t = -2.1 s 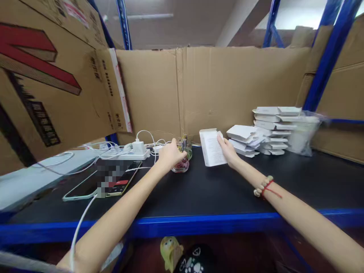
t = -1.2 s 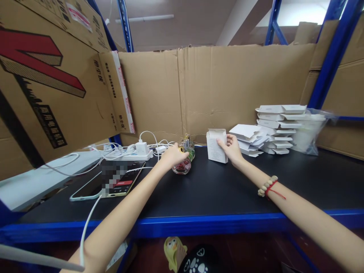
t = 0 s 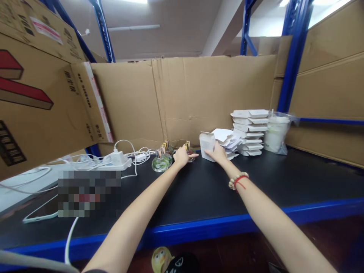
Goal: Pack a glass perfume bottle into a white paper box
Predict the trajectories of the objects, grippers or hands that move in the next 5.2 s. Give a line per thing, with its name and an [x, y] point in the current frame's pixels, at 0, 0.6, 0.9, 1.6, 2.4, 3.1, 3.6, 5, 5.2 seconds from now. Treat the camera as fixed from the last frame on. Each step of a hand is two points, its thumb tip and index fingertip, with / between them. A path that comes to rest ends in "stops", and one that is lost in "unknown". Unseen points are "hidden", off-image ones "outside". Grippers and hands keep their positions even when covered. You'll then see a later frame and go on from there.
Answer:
green round perfume bottle: [162, 162] [162, 162] [162, 162] [162, 162] [179, 160] [192, 159] stops
pink round perfume bottle: hidden hidden hidden hidden hidden [163, 158] [163, 158] [185, 160] [190, 159]
left hand: [196, 156]/[186, 149] [213, 158]/[209, 145] unknown

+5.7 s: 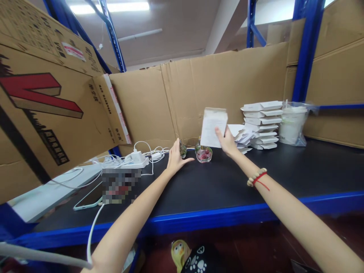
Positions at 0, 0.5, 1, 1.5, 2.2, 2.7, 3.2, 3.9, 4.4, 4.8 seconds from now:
white paper box: [213, 127] [195, 154] [196, 153] [192, 159] [190, 159] [193, 158] stops
pale perfume bottle with gold cap: [182, 151] [178, 151] [164, 136] [178, 142] [185, 147] [191, 148] [193, 148] [190, 145] [186, 150] [185, 150]
left hand: [191, 159]/[180, 138] [179, 156]/[174, 149] [164, 140]/[162, 135] [181, 146]/[184, 139] [186, 150]/[188, 145] [194, 156]/[190, 146] [195, 161]/[185, 144] [190, 161]/[187, 146] [190, 160]/[187, 144] [190, 156]/[186, 142]
right hand: [213, 131]/[216, 127] [196, 160]/[196, 147] [196, 159]/[197, 147] [193, 162]/[194, 151] [195, 149]/[199, 136] [195, 148]/[196, 143] [195, 144]/[197, 141] [198, 145]/[194, 139] [195, 149]/[195, 147] [193, 150]/[193, 149]

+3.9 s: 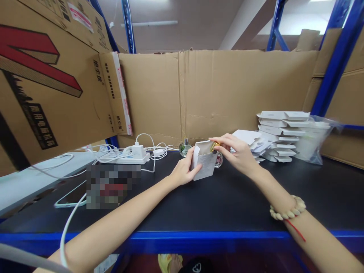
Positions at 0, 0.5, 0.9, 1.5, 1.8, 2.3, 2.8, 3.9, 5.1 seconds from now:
pale perfume bottle with gold cap: [213, 149] [204, 152] [202, 152] hidden hidden hidden hidden hidden hidden
left hand: [200, 165]/[198, 148] [201, 163]/[198, 145] [200, 158]/[196, 142] [194, 155]/[196, 146] [195, 153]/[194, 148] [197, 154]/[201, 150] [198, 155]/[203, 150] [200, 153]/[202, 154] [202, 172]/[196, 151]
right hand: [214, 148]/[210, 140] [208, 152]/[208, 150] [206, 153]/[205, 152] [211, 148]/[210, 140] [216, 147]/[210, 143] [217, 149]/[209, 152] [212, 149]/[210, 146] [211, 149]/[208, 148] [204, 169]/[203, 155]

